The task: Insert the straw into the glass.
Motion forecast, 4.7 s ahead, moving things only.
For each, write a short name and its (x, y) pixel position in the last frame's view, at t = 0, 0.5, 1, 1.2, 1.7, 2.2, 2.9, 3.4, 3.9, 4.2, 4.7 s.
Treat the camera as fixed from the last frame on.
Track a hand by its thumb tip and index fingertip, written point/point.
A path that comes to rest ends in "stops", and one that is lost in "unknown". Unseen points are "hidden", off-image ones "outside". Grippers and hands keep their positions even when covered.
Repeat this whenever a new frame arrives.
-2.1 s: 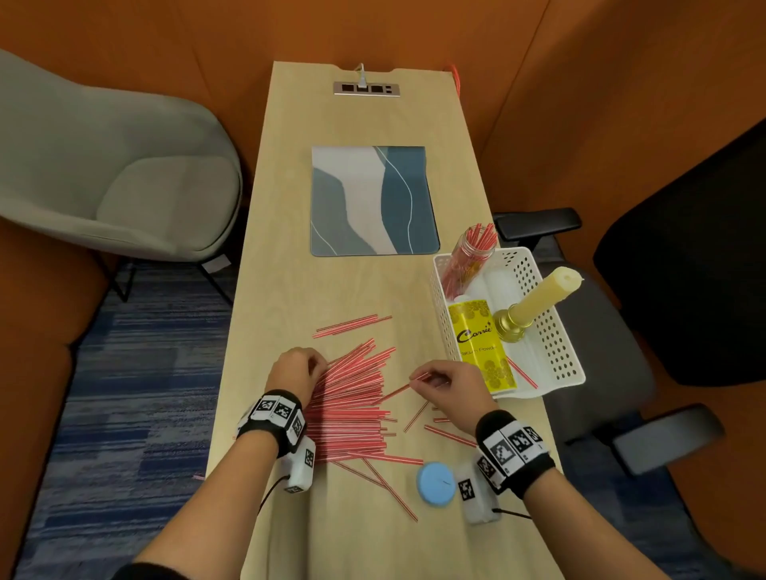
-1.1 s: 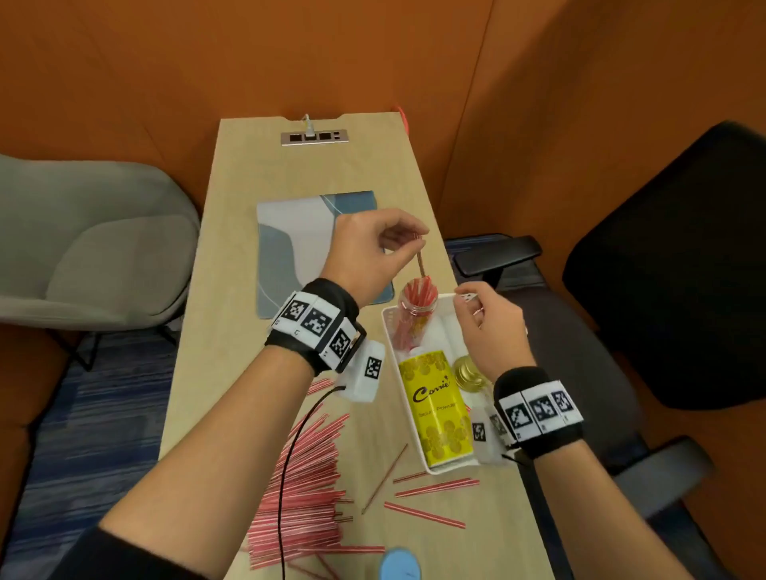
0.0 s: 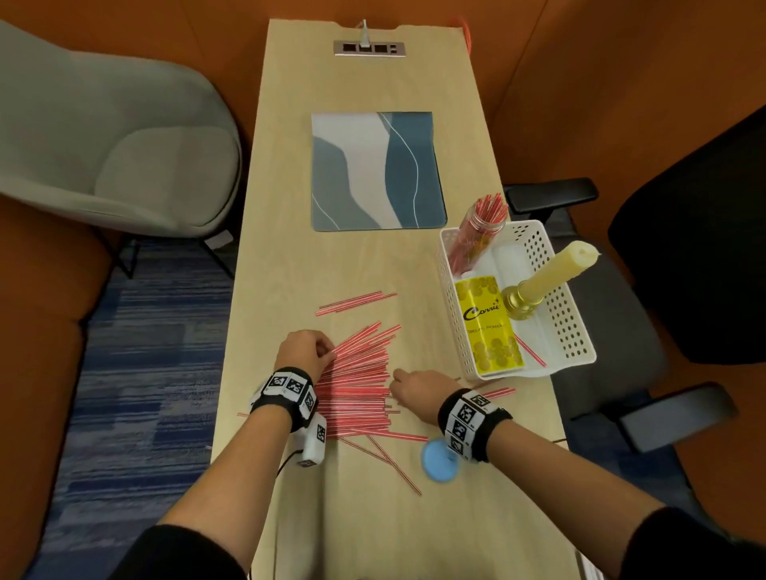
red striped straw: (428, 381) (428, 376) (533, 172) hidden hidden hidden hidden hidden hidden hidden hidden
red striped straw: (356, 337) (345, 320) (420, 219) (468, 175) hidden hidden hidden hidden hidden hidden hidden
red striped straw: hidden hidden hidden hidden hidden hidden (343, 339) (346, 335) (439, 221) (505, 169) hidden
red striped straw: hidden hidden hidden hidden hidden hidden hidden (392, 381) (421, 348) (558, 184) hidden
left hand: (335, 355)/(333, 355) (331, 337)/(334, 339) (409, 210)/(409, 192) (463, 168)/(463, 149) (511, 204)/(514, 179) (349, 315)/(357, 310) (324, 361)/(324, 359) (334, 335)/(337, 328) (427, 203)/(428, 188) (505, 148)/(512, 133) (436, 213)/(437, 199)
right hand: (410, 393)/(403, 390) (414, 351)/(405, 344) (572, 132)/(568, 125) (514, 198)/(516, 178) (488, 307)/(482, 305) (382, 395)/(378, 370) (388, 386)/(389, 382) (400, 375)/(407, 369) (421, 332)/(428, 329) (578, 160)/(571, 162) (515, 171)/(516, 165)

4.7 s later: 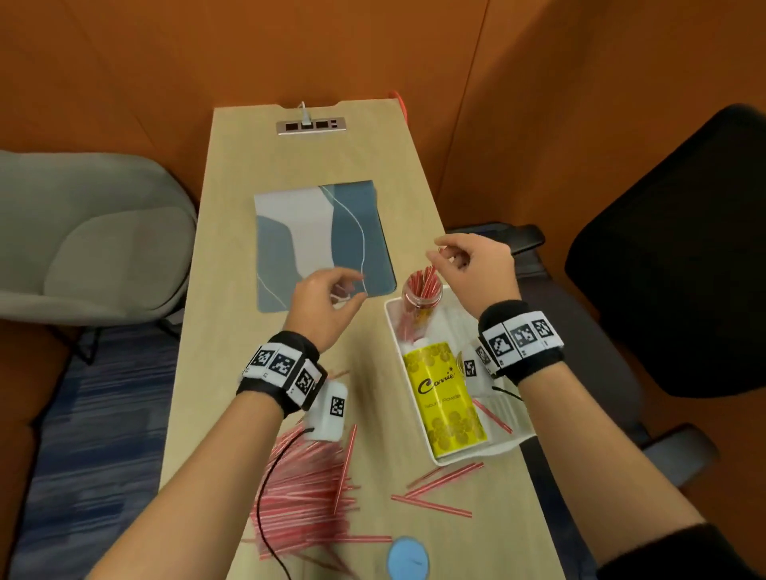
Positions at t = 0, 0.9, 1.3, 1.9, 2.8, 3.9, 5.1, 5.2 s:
red striped straw: (346, 469) (346, 469) (358, 450) (422, 421) hidden hidden hidden hidden
red striped straw: hidden hidden (292, 390) (425, 252) hidden hidden hidden hidden
red striped straw: hidden hidden hidden hidden hidden hidden (452, 245) (427, 275)
left hand: (365, 295)/(365, 281) (286, 436)/(291, 431) (279, 405)/(282, 398) (423, 239)/(429, 229) (303, 440)/(295, 423) (306, 304)/(305, 285) (301, 415)/(296, 406) (299, 431)/(292, 421)
right hand: (434, 249)/(437, 241) (339, 468)/(347, 448) (360, 451)/(350, 410) (422, 416)/(424, 373) (396, 338)/(391, 316) (351, 491)/(350, 490) (465, 226)/(462, 217) (440, 249)/(446, 228)

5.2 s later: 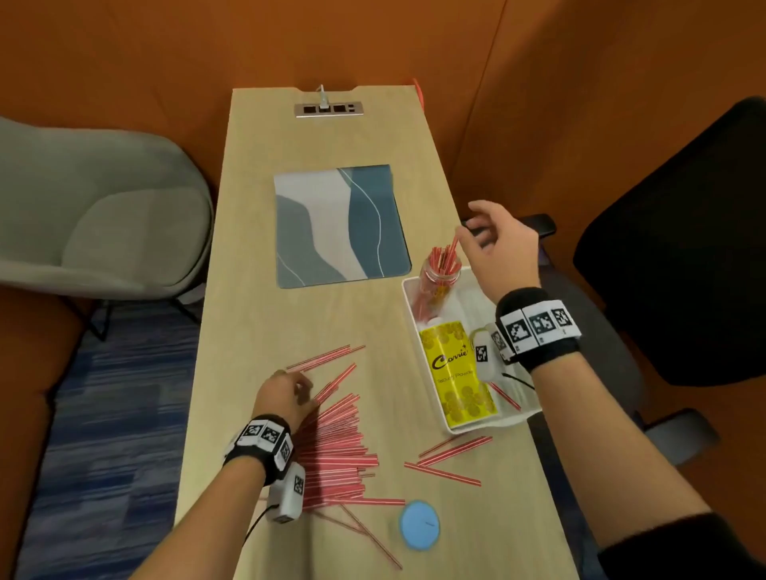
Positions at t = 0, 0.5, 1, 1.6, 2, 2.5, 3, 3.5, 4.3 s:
red striped straw: hidden (309, 389) (304, 358) hidden hidden hidden hidden hidden hidden
red striped straw: hidden hidden (352, 452) (378, 414) (433, 223) (491, 230) hidden hidden hidden
red striped straw: hidden hidden hidden hidden hidden (377, 254) (450, 190) hidden hidden
left hand: (318, 401)/(311, 391) (303, 397)/(305, 398) (291, 371)/(305, 361) (327, 348)/(328, 338) (304, 386)/(305, 380) (378, 247)/(375, 237) (451, 183)/(448, 166) (422, 263)/(414, 236) (293, 424)/(294, 426)
right hand: (465, 226)/(471, 207) (367, 455)/(365, 446) (376, 451)/(377, 448) (399, 428)/(393, 432) (462, 264)/(445, 271) (520, 217)/(498, 217) (483, 248)/(480, 246) (419, 364)/(418, 370) (366, 461)/(372, 459)

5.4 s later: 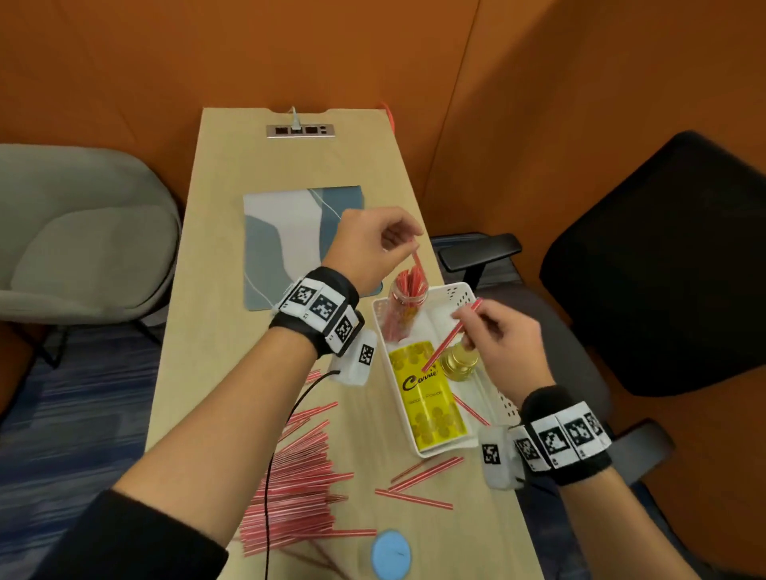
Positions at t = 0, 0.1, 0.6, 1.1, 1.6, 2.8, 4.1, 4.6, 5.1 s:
red striped straw: (451, 336) (471, 299) hidden hidden hidden hidden hidden hidden hidden
red striped straw: hidden hidden hidden hidden hidden (394, 251) (324, 359) stops
red striped straw: hidden hidden hidden hidden hidden hidden (320, 474) (343, 461) (423, 278)
left hand: (412, 243)/(416, 236) (409, 261)/(416, 256) (316, 324)/(319, 312) (278, 462)/(273, 447) (265, 448)/(270, 442) (400, 232)/(397, 227) (267, 456)/(260, 449) (255, 437)/(258, 438) (297, 366)/(295, 354)
right hand: (460, 313)/(455, 327) (485, 278)/(476, 290) (424, 255)/(428, 236) (338, 488)/(333, 473) (351, 476)/(346, 473) (417, 321)/(417, 330) (346, 478)/(345, 479) (364, 452)/(360, 449) (446, 255)/(441, 253)

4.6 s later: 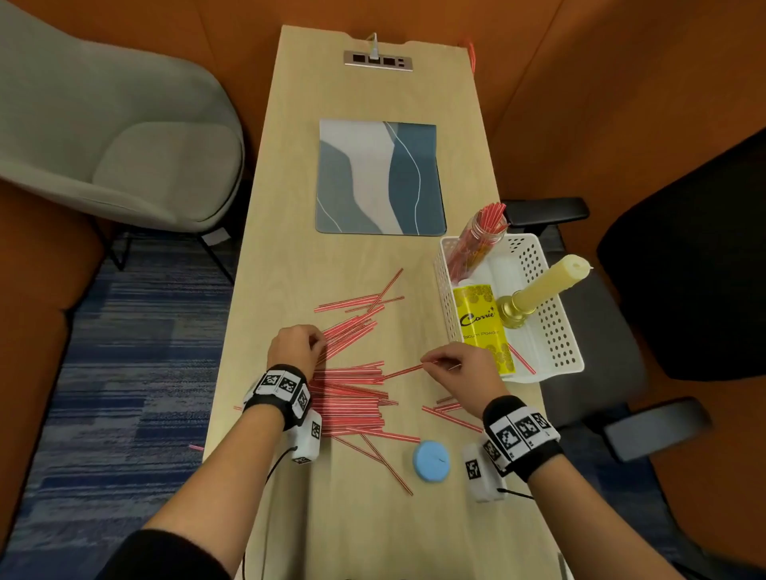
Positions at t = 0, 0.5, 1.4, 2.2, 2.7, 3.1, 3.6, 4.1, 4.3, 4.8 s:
red striped straw: (407, 371) (524, 206) hidden hidden hidden hidden hidden hidden hidden hidden
red striped straw: hidden (395, 277) (507, 208) hidden hidden hidden hidden hidden hidden hidden
red striped straw: hidden hidden hidden hidden (411, 360) (504, 225) hidden hidden hidden hidden
red striped straw: hidden hidden hidden hidden (331, 322) (348, 299) (457, 207) (507, 191) hidden hidden
left hand: (322, 342)/(325, 344) (380, 278)/(381, 265) (521, 212)/(521, 185) (316, 349)/(313, 342) (314, 336)/(320, 331) (325, 316)/(332, 308) (446, 203)/(446, 193) (501, 203)/(514, 194) (506, 223)/(498, 193) (330, 339)/(328, 329)
right hand: (426, 367)/(423, 363) (555, 184)/(548, 183) (486, 297)/(482, 298) (387, 393)/(387, 392) (426, 340)/(428, 339) (532, 195)/(533, 192) (525, 204)/(523, 201) (485, 304)/(480, 305) (443, 341)/(438, 342) (376, 400)/(377, 396)

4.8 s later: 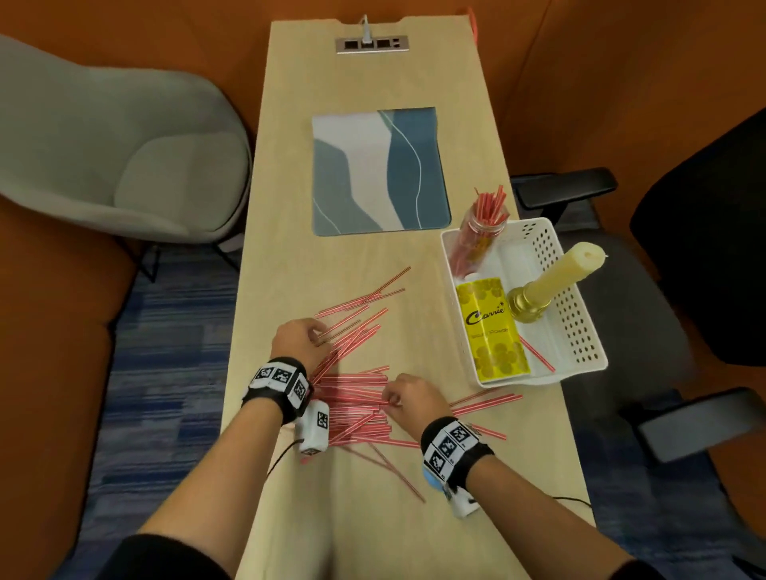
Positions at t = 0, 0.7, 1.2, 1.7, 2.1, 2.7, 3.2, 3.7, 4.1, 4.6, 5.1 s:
red striped straw: hidden (391, 377) (414, 378) (542, 165) hidden hidden hidden hidden hidden hidden hidden
red striped straw: hidden hidden (353, 336) (431, 201) (500, 160) hidden hidden hidden hidden hidden hidden
red striped straw: hidden hidden hidden hidden hidden hidden hidden (382, 392) (440, 297) (521, 193) hidden
red striped straw: hidden hidden hidden hidden hidden hidden hidden hidden (351, 291) (485, 159) hidden
left hand: (331, 345)/(329, 334) (319, 359)/(323, 360) (333, 334)/(334, 330) (413, 193)/(420, 186) (493, 132)/(507, 125) (404, 240)/(405, 220) (323, 376)/(315, 370) (304, 377)/(312, 379) (323, 302)/(332, 296) (450, 134)/(480, 109) (493, 180)/(518, 155)
right hand: (381, 405)/(382, 400) (409, 367)/(409, 366) (419, 349)/(419, 347) (580, 125)/(577, 122) (531, 190)/(534, 174) (435, 322)/(431, 320) (385, 404)/(384, 402) (407, 392)/(403, 391) (468, 283)/(465, 279) (537, 158)/(534, 165) (557, 215)/(542, 235)

